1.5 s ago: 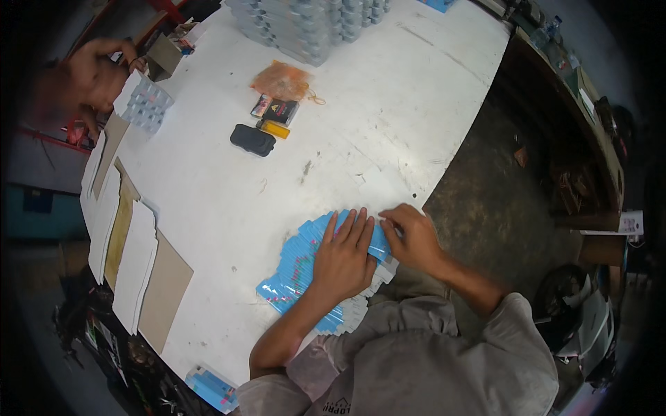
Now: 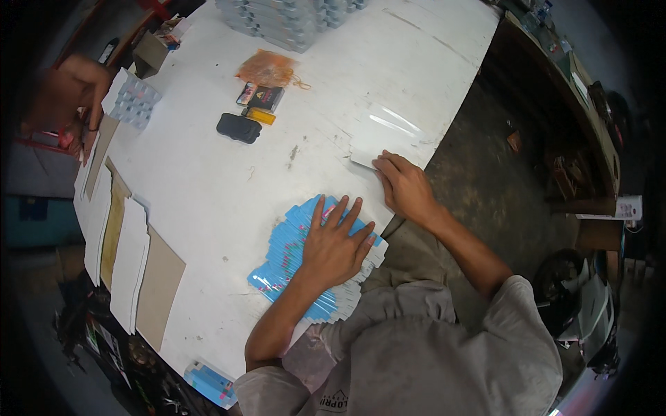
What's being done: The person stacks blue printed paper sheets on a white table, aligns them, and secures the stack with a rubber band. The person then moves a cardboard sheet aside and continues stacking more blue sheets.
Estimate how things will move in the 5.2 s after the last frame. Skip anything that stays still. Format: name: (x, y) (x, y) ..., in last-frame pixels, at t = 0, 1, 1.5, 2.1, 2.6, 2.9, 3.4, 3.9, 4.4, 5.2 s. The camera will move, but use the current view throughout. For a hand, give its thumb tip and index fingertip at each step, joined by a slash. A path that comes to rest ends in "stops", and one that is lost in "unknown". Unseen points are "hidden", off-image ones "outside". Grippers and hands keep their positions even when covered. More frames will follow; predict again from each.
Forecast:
stack of blue printed paper sheets: (302, 260) (298, 261) (297, 259) (297, 261) (300, 260) (299, 263) (286, 263) (283, 263) (289, 274) (302, 269)
blue and white carton sheet: (389, 146) (368, 166) (366, 229) hidden hidden hidden hidden hidden hidden hidden
blue and white carton sheet: hidden (389, 134) (389, 134) (372, 170) (369, 236) hidden hidden hidden hidden hidden
left hand: (370, 240)/(372, 224) (369, 239)/(369, 210) (358, 244)/(365, 203) (364, 238)/(364, 212) (385, 262)/(356, 205) (388, 269)/(356, 213) (323, 247)/(314, 223) (262, 223)/(285, 194) (275, 217)/(290, 188) (300, 261)/(252, 259)
right hand: (381, 175)/(378, 165) (368, 184)/(368, 158) (376, 203)/(371, 192) (379, 178)/(374, 159) (366, 199)/(364, 197) (378, 169)/(355, 167) (351, 248)/(329, 192) (325, 291)/(311, 221) (324, 270)/(309, 209) (295, 260)/(276, 214)

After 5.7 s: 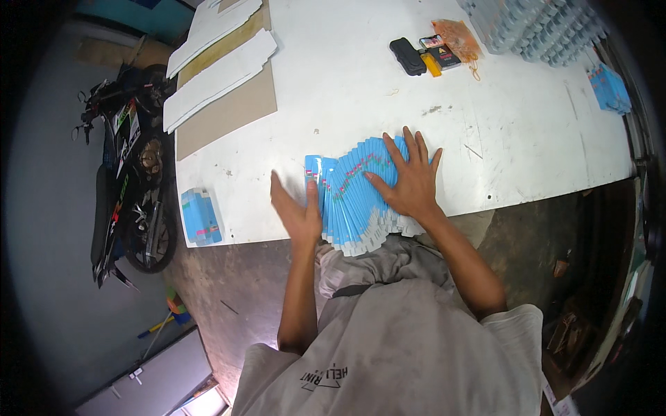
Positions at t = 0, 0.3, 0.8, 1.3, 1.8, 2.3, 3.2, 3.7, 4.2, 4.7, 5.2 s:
stack of blue printed paper sheets: (361, 190) (364, 193) (381, 172) (368, 176) (371, 187) (371, 180) (375, 185) (375, 183) (370, 185) (357, 181) (361, 177)
left hand: (319, 182)/(277, 172) (344, 191)/(332, 195) (387, 210)/(352, 172) (368, 204)/(362, 158) (385, 212)/(377, 166) (382, 212)/(369, 153) (380, 217)/(374, 161) (383, 212)/(375, 154) (379, 206)/(367, 156) (300, 135)/(349, 154) (305, 136)/(342, 149)
right hand: (370, 176)/(388, 136) (375, 174)/(392, 138) (437, 172)/(412, 142) (436, 154)/(430, 106) (420, 136)/(408, 100) (389, 174)/(398, 136) (393, 152)/(392, 148) (409, 159)/(396, 150) (366, 204)/(371, 153) (341, 220)/(342, 163) (334, 212)/(332, 159)

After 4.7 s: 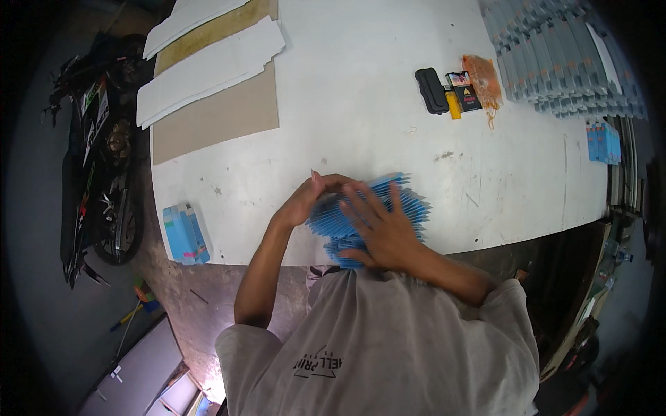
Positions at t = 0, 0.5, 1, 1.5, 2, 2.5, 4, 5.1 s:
stack of blue printed paper sheets: (364, 220) (369, 217) (371, 219) (374, 206) (375, 226) (377, 213) (369, 220) (373, 225)
left hand: (314, 170)/(354, 184) (317, 170)/(348, 178) (316, 209)/(324, 175) (340, 204)/(329, 142) (346, 260)/(333, 198) (344, 205)/(327, 164) (330, 217)/(326, 177) (346, 252)/(325, 197)
right hand: (343, 255)/(349, 198) (339, 249)/(340, 193) (426, 195)/(399, 171) (429, 180)/(414, 138) (432, 249)/(414, 189) (442, 210)/(414, 163) (444, 216)/(410, 172) (428, 256)/(412, 190)

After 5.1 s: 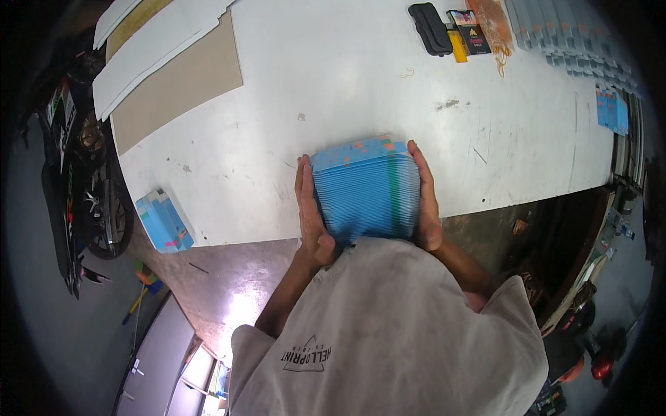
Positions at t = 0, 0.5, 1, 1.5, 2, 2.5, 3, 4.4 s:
stack of blue printed paper sheets: (366, 190) (363, 192) (368, 206) (365, 170) (364, 158) (365, 153) (363, 155) (383, 146)
left hand: (336, 225)/(307, 159) (331, 183)/(323, 154) (336, 242)/(332, 180) (342, 195)/(327, 158) (355, 182)/(351, 135) (358, 185)/(349, 136) (354, 173)/(347, 136) (364, 154)/(360, 136)
right hand: (434, 231)/(410, 145) (391, 157)/(387, 146) (411, 235)/(395, 174) (392, 188)/(391, 144) (388, 176)/(385, 130) (386, 177)/(369, 163) (382, 178)/(368, 163) (404, 163)/(396, 153)

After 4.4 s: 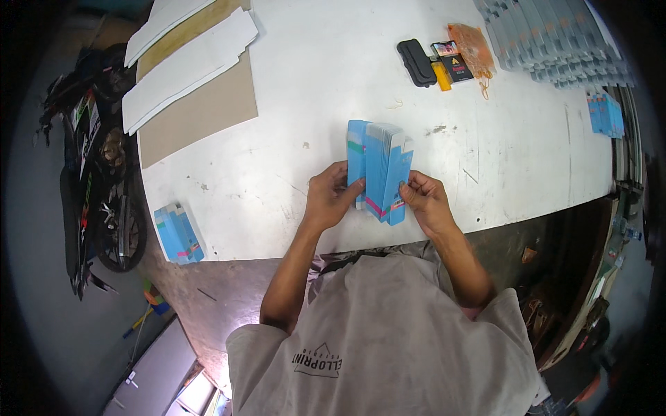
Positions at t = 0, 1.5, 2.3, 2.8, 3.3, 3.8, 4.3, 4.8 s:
stack of blue printed paper sheets: (379, 172) (361, 181) (357, 180) (362, 179) (313, 166) (338, 176) (319, 176) (317, 167)
rubber band: hidden (475, 92) (478, 89) (484, 101) (437, 126) (350, 176) (337, 201) (320, 171)
left hand: (362, 179)/(359, 164) (356, 198)/(346, 165) (354, 198)/(344, 163) (361, 195)/(350, 161) (334, 190)/(311, 155) (352, 209)/(324, 165) (336, 205)/(310, 160) (319, 181)/(317, 158)
right hand: (398, 187)/(392, 178) (483, 91)/(486, 91) (483, 80)/(483, 79) (493, 100)/(492, 101) (385, 199)/(375, 190) (352, 220)/(344, 134) (338, 232)/(341, 165) (340, 219)/(349, 163)

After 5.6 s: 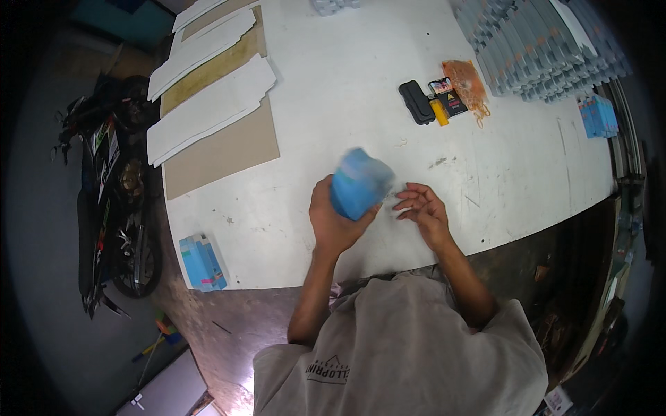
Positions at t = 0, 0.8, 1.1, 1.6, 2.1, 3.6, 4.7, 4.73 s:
stack of blue printed paper sheets: (360, 185) (370, 196) (368, 202) (365, 199) (365, 197) (382, 196) (389, 205) (386, 212)
left hand: (366, 204)/(342, 176) (307, 224)/(301, 174) (303, 237)/(297, 186) (320, 236)/(307, 180) (399, 214)/(358, 168) (400, 221)/(359, 177) (392, 232)/(363, 184) (386, 235)/(359, 188)
right hand: (412, 213)/(405, 184) (415, 186)/(402, 150) (422, 201)/(415, 165) (410, 189)/(398, 154) (440, 183)/(427, 155) (432, 195)/(405, 177) (410, 199)/(394, 181) (404, 206)/(390, 186)

